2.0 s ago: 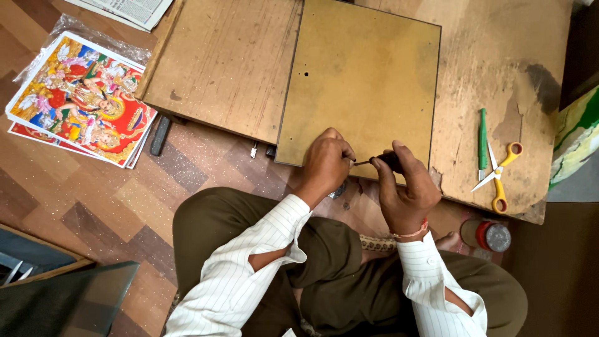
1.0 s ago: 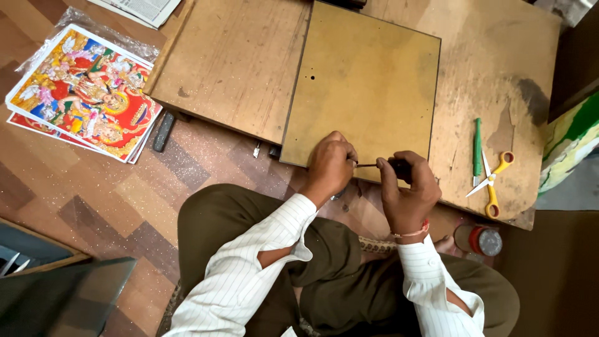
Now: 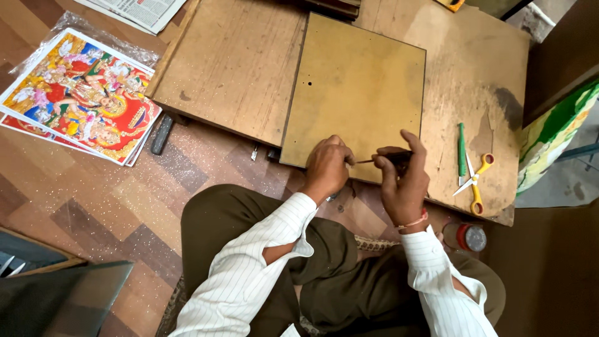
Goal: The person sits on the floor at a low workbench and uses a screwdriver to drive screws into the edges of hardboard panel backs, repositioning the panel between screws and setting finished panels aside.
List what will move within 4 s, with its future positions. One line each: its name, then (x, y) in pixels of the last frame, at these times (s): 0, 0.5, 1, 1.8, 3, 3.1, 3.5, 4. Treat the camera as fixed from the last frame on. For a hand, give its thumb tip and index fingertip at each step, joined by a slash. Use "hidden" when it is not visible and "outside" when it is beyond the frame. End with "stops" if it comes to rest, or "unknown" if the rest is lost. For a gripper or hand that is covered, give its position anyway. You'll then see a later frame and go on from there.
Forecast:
black-handled screwdriver: (386, 159) (380, 163) (380, 164) (382, 161) (395, 178) stops
left hand: (341, 164)/(351, 164) (343, 164)/(350, 163) (342, 165)/(351, 165) (342, 165)/(353, 164) (366, 170)/(368, 173) stops
right hand: (383, 158)/(402, 132) (378, 165)/(392, 135) (380, 165)/(391, 139) (374, 158)/(388, 155) (401, 186)/(393, 177) stops

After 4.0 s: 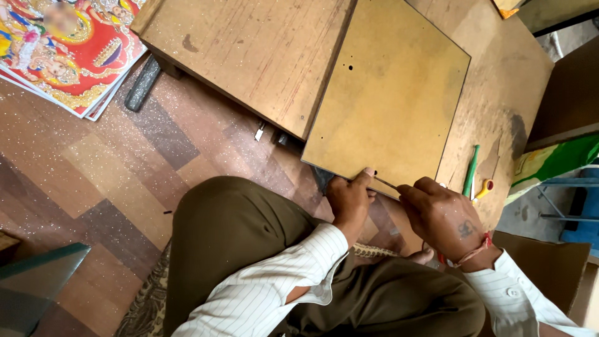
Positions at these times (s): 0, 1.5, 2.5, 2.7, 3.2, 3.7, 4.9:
black-handled screwdriver: (402, 192) (407, 187) (402, 186) (399, 191) (387, 229) (360, 209) (406, 194)
left hand: (371, 169)/(369, 173) (376, 174)/(375, 181) (375, 172)/(373, 176) (374, 174)/(374, 179) (366, 189)/(362, 180) (356, 164)/(353, 167) (370, 172)/(369, 174)
right hand: (405, 201)/(400, 190) (411, 199)/(396, 184) (398, 191)/(399, 184) (393, 195)/(389, 184) (378, 214)/(386, 206) (358, 208)/(365, 192) (407, 201)/(402, 187)

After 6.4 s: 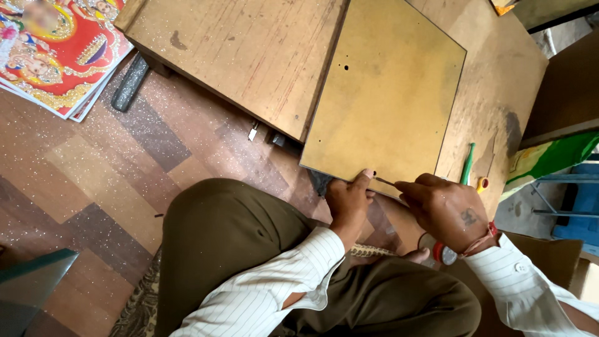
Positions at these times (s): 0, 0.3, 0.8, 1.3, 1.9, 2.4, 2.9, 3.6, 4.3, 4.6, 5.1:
left hand: (369, 171)/(368, 173) (369, 171)/(368, 173) (370, 171)/(369, 174) (372, 173)/(372, 177) (373, 171)/(374, 181) (372, 172)/(373, 176) (371, 173)/(372, 178) (369, 176)/(371, 179) (368, 173)/(369, 174) (368, 177)/(370, 177) (377, 180)/(373, 178)
right hand: (402, 197)/(398, 185) (401, 197)/(397, 185) (403, 200)/(393, 186) (401, 190)/(400, 185) (418, 210)/(393, 185) (401, 186)/(398, 180) (400, 196)/(389, 184) (398, 185)/(396, 186) (394, 193)/(391, 185) stops

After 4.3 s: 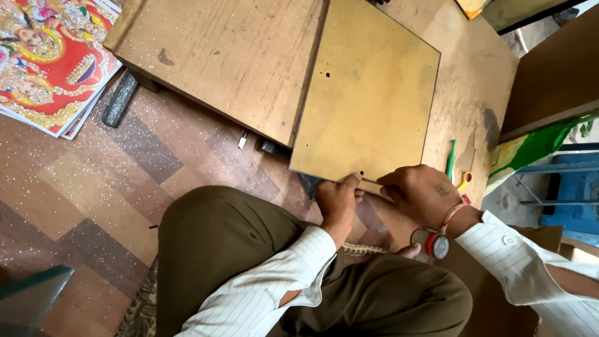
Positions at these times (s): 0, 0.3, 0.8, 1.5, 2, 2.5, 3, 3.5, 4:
tan hardboard panel with dark edging: (368, 101) (368, 101) (368, 101) (368, 101) (368, 101) (368, 101) (345, 100) (357, 117) (325, 121)
black-handled screwdriver: (387, 186) (386, 184) (385, 185) (384, 185) (383, 179) (386, 184) (473, 252) (542, 300) (492, 271)
left hand: (358, 174)/(359, 176) (358, 178)/(360, 178) (367, 181)/(362, 179) (368, 181)/(362, 181) (364, 185)/(361, 183) (359, 179)/(357, 182) (276, 132)/(236, 127) (305, 120)/(284, 114) (284, 101)/(274, 94)
right hand: (383, 192)/(380, 184) (384, 191)/(380, 182) (385, 192)/(381, 183) (385, 193)/(380, 185) (389, 184)/(386, 183) (391, 180)/(384, 181) (362, 199)/(374, 190) (366, 190)/(395, 177) (347, 184)/(367, 174)

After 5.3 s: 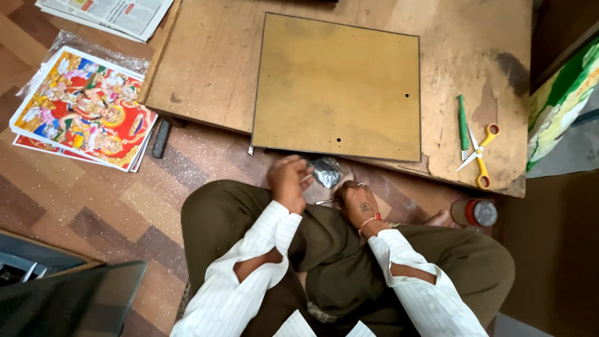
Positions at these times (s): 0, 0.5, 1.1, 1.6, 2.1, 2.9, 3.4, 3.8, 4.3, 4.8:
black-handled screwdriver: (335, 200) (329, 197) (329, 197) (329, 197) (329, 197) (329, 197) (329, 197) (329, 197) (344, 200) (376, 185)
left hand: (303, 162)/(301, 154) (305, 160)/(302, 154) (312, 159)/(308, 154) (329, 143)/(329, 148) (335, 147)/(336, 148) (335, 147)/(336, 146) (335, 148)/(335, 146) (330, 143)/(330, 143) (331, 138)/(329, 141) (331, 137)/(328, 144)
right hand: (339, 199)/(334, 193) (330, 190)/(323, 179) (335, 173)/(335, 171) (359, 168)/(357, 162) (350, 144)/(348, 139) (350, 139)/(350, 135) (349, 141)/(350, 137) (351, 137)/(352, 132) (352, 201)/(348, 190) (368, 182)/(374, 176)

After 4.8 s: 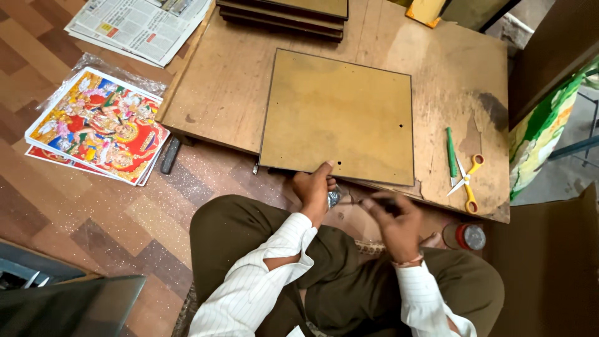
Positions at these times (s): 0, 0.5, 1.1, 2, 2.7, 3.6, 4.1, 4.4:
black-handled screwdriver: (376, 203) (368, 169) (366, 166) (346, 160) (331, 154) (331, 153) (341, 150) (338, 154)
left hand: (330, 161)/(327, 167) (325, 160)/(330, 156) (329, 160)/(333, 161) (333, 155)/(336, 157) (341, 156)/(344, 155) stops
right hand: (365, 204)/(371, 198) (370, 164)/(382, 143) (373, 170)/(388, 148) (360, 158)/(378, 131) (359, 154)/(365, 135) (358, 151)/(363, 135) (368, 149)/(378, 128) (368, 155)/(373, 132)

